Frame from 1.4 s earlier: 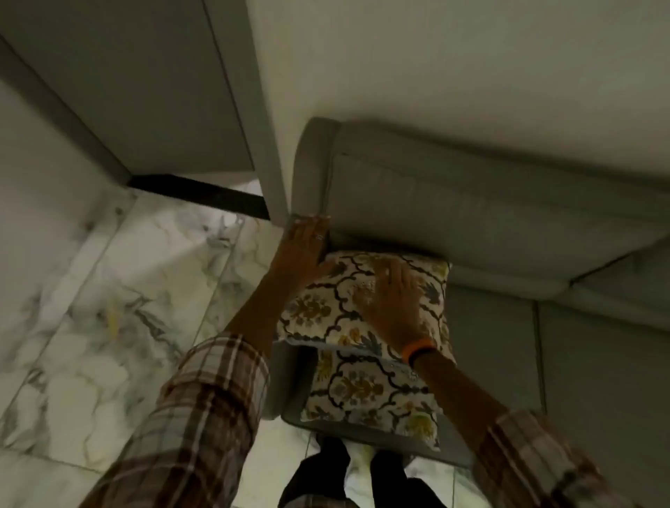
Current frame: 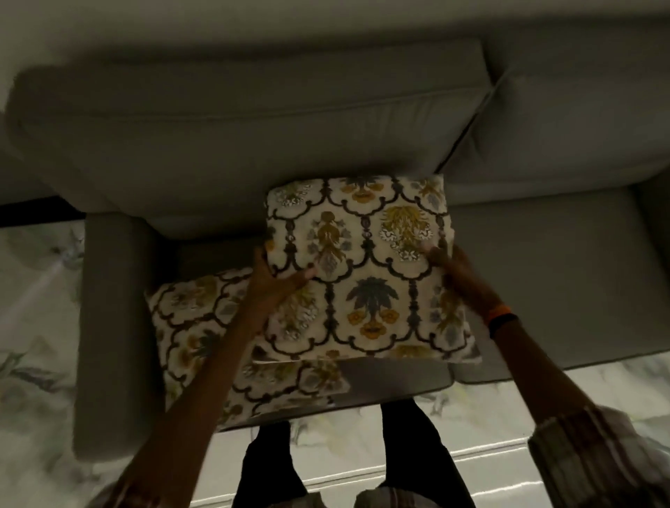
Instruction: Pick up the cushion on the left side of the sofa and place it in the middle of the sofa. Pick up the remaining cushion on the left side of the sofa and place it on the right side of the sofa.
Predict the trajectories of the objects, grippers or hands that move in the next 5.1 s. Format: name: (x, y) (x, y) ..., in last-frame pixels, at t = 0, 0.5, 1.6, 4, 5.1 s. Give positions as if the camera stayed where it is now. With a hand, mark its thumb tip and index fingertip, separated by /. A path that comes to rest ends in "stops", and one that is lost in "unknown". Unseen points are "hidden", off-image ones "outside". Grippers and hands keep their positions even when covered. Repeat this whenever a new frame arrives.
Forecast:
floral patterned cushion: (364, 270) (448, 198) (443, 213) stops
floral patterned cushion: (225, 346) (225, 346) (242, 339) outside outside
left hand: (318, 268)/(270, 246) (422, 229)/(407, 200) (207, 318)/(158, 320) (660, 214)/(656, 178) (469, 291)/(451, 264)
right hand: (423, 243)/(420, 232) (482, 227)/(495, 194) (268, 324)/(295, 303) outside (485, 276)/(491, 264)

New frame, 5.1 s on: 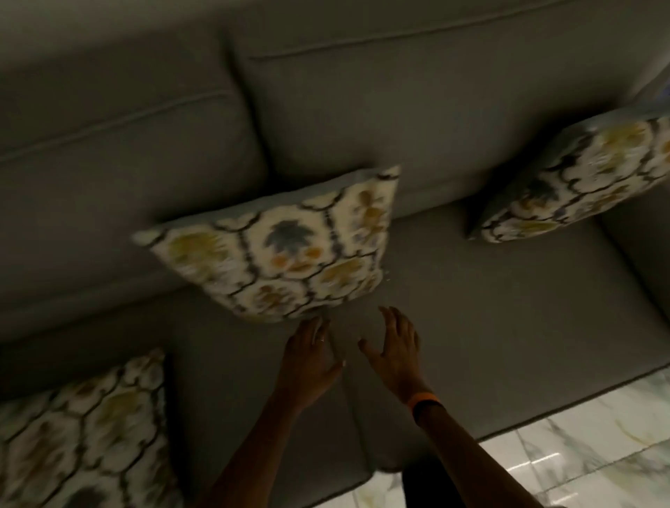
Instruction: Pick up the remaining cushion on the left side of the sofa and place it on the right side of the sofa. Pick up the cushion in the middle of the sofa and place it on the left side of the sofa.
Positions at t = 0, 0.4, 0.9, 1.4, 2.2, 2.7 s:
floral patterned cushion: (288, 249) (288, 249) (288, 249) (288, 249) (288, 249) (306, 238)
floral patterned cushion: (84, 445) (84, 445) (73, 414) (48, 329) (32, 350) (32, 350)
left hand: (346, 358)/(327, 320) (77, 450)/(57, 425) outside outside (212, 392)/(178, 359) (290, 293)/(263, 277)
right hand: (361, 336)/(382, 309) (125, 431)/(171, 384) (48, 434)/(87, 382) (22, 369)/(33, 352) (260, 352)/(309, 315) (353, 272)/(367, 231)

